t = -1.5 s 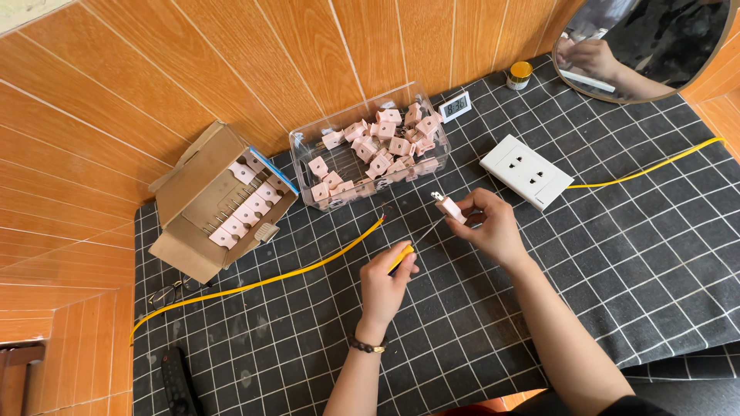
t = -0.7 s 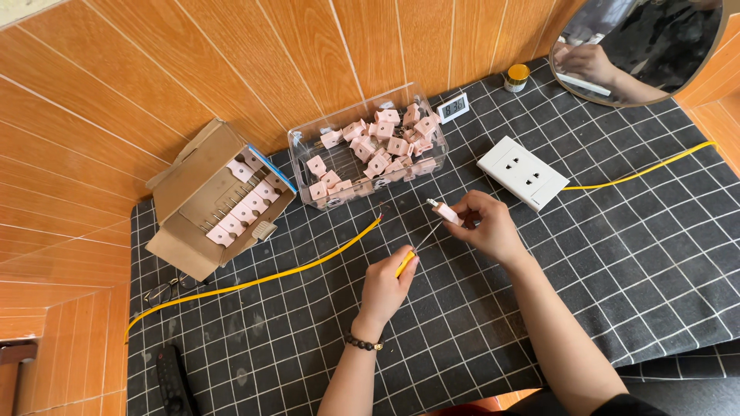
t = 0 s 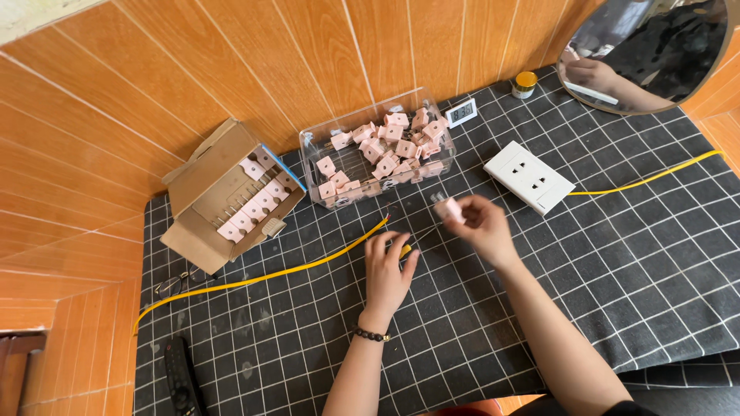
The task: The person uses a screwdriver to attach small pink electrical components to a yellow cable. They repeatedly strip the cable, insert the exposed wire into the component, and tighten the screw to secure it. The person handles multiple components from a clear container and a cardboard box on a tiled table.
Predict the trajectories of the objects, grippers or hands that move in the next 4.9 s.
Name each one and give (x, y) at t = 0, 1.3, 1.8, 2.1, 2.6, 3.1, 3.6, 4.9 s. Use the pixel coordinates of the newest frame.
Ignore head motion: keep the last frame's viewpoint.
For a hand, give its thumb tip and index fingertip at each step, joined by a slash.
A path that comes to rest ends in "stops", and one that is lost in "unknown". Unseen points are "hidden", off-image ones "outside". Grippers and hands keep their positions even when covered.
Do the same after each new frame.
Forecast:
yellow-handled screwdriver: (407, 248) (405, 253) (405, 252) (405, 252) (406, 250) (404, 254) (383, 240) (404, 249)
pink two-pin plug: (450, 210) (242, 184) (245, 176) stops
pink plug body: (349, 188) (349, 188) (349, 188) (360, 178) (350, 158) (432, 230) (447, 212) (450, 211)
left hand: (416, 252)/(409, 236) (244, 188)/(234, 186) (310, 183)/(316, 178) (369, 182)/(369, 178) (368, 166)/(360, 154) (412, 245)/(404, 230) (370, 245)/(375, 234) (402, 254)/(404, 242)
right hand: (444, 226)/(450, 209) (413, 254)/(409, 250) (411, 256)/(407, 251) (412, 254)/(408, 250) (413, 250)/(409, 243) (428, 230)/(425, 216) (460, 207)/(439, 193) (463, 203)/(437, 198)

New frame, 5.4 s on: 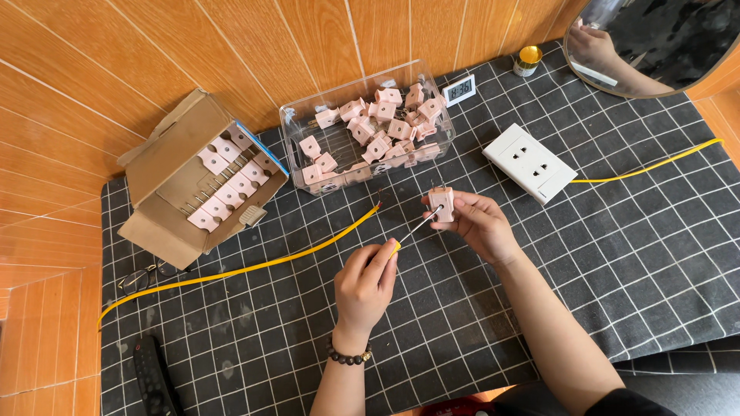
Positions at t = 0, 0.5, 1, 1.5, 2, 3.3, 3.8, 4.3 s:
left hand: (393, 252)/(395, 240) (387, 248)/(393, 236) (370, 242)/(381, 237) (370, 237)/(386, 240) (380, 240)/(388, 239) (392, 245)/(383, 225) (387, 243)/(384, 227) (385, 240)/(387, 233)
right hand: (456, 200)/(432, 190) (441, 207)/(437, 190) stops

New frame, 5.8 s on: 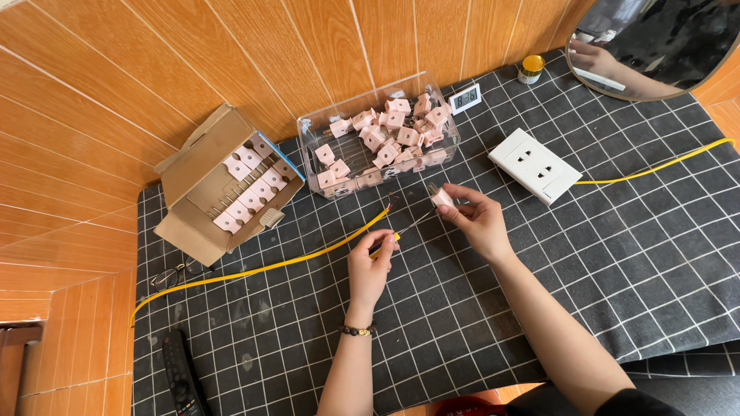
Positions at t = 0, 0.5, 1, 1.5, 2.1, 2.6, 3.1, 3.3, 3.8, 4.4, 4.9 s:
yellow-handled screwdriver: (395, 236) (389, 235) (390, 236) (393, 237) (388, 236) (409, 241) (379, 231) stops
pink plug body: (442, 200) (445, 198) (456, 195) (463, 199) (460, 195) (463, 198) (436, 217) (421, 236) (431, 240) stops
left hand: (392, 236)/(393, 233) (385, 234)/(386, 232) (387, 235)/(388, 233) (392, 236)/(390, 233) (386, 235)/(384, 232) (411, 242)/(409, 237) (376, 232)/(376, 226) stops
right hand: (439, 208)/(446, 184) (451, 195)/(450, 181) (466, 186)/(456, 184) (450, 209)/(461, 182) (441, 208)/(447, 191) (454, 211)/(470, 189) (428, 227)/(437, 211) (416, 246)/(419, 228) (419, 251)/(417, 224) (456, 204)/(456, 187) (430, 262)/(429, 232)

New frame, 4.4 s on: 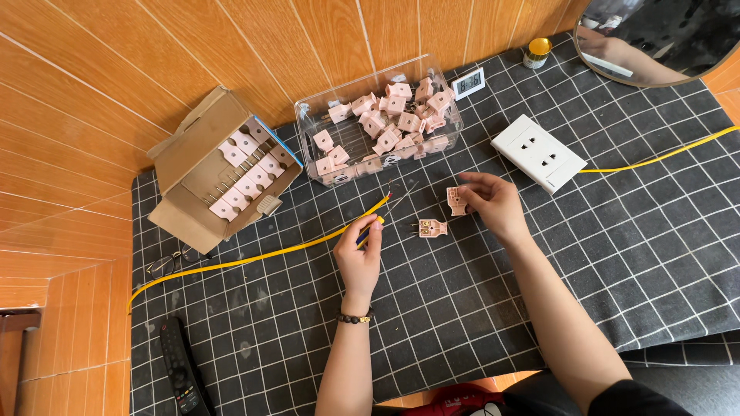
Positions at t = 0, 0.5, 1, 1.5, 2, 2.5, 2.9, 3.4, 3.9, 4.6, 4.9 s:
pink plug body: (432, 229) (434, 229) (439, 217) (444, 204) (471, 198) (464, 206) (456, 215) stops
pink plug cover: (458, 201) (466, 186) stops
metal plug prong: (422, 232) (421, 234) (418, 229) (415, 225) (415, 225) (415, 225) (417, 224) (443, 198) (443, 191) (463, 200) (463, 198)
metal plug prong: (421, 224) (421, 224) (416, 215) (412, 206) stops
right hand: (460, 192)/(460, 175) (432, 251)/(432, 220) (427, 225)/(420, 218) (450, 204)/(453, 202) (477, 197)/(479, 189) (428, 226)/(422, 216) (418, 228)/(418, 225) (446, 198)/(448, 182) (458, 184)/(451, 183) (466, 191)/(455, 182) (470, 187)/(464, 184)

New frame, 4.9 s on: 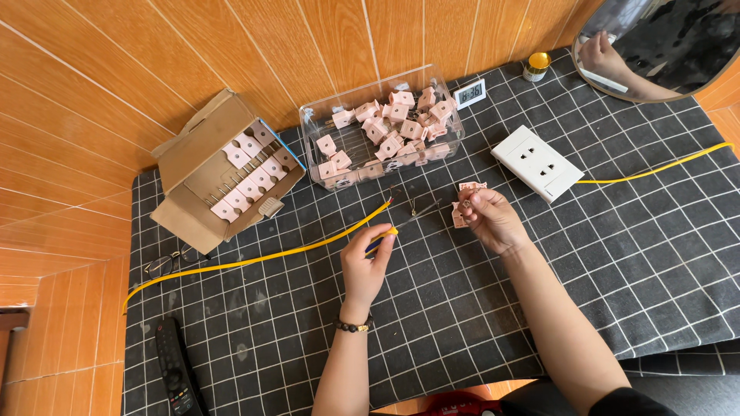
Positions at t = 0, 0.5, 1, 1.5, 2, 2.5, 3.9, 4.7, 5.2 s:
yellow-handled screwdriver: (393, 231) (397, 235) (396, 234) (396, 237) (394, 236) (393, 236) (389, 237) (383, 241) (375, 235)
metal plug prong: (465, 206) (455, 205) (446, 211) (444, 212) (443, 211) (442, 213) (443, 211) (436, 216) (435, 219)
left hand: (392, 234)/(391, 225) (399, 238)/(401, 232) (394, 236)/(401, 236) (398, 240)/(397, 229) (392, 239)/(391, 224) (386, 235)/(389, 229) (392, 241)/(387, 231) (373, 231)/(382, 240) (364, 227)/(373, 233)
right hand: (471, 195)/(465, 192) (461, 199)/(455, 194) (455, 210)/(451, 203) (448, 211)/(446, 205) (446, 212)/(444, 207) (445, 213)/(443, 209) (445, 213)/(441, 207) (437, 221)/(435, 213) (415, 234)/(417, 216)

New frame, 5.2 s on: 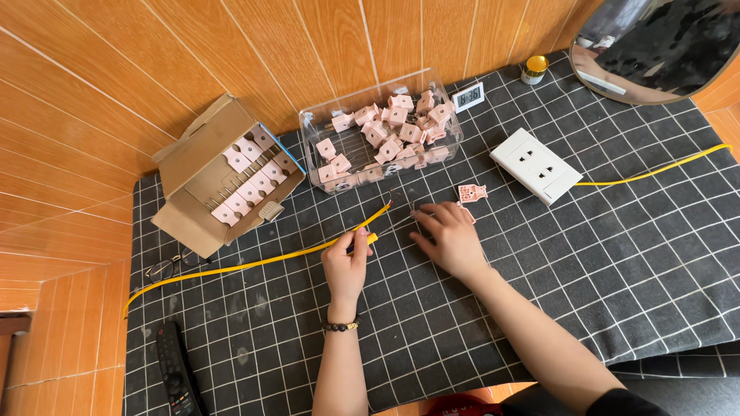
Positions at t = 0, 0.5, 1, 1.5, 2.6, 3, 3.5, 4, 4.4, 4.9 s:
yellow-handled screwdriver: (373, 237) (374, 237) (377, 238) (383, 233) (389, 236) stops
metal plug prong: (413, 214) (411, 222) (432, 207) (444, 202) (438, 205) stops
left hand: (362, 229)/(372, 235) (364, 231)/(372, 234) (367, 231)/(375, 233) (385, 238)/(381, 226) (391, 238)/(389, 224) (389, 239)/(387, 222) (390, 241)/(389, 227) (380, 233)/(386, 233) (387, 238)/(389, 234) (379, 231)/(389, 238)
right hand: (414, 236)/(415, 218) (418, 230)/(414, 225) (433, 209)/(429, 203) (448, 200)/(440, 198) (437, 208)/(434, 207) stops

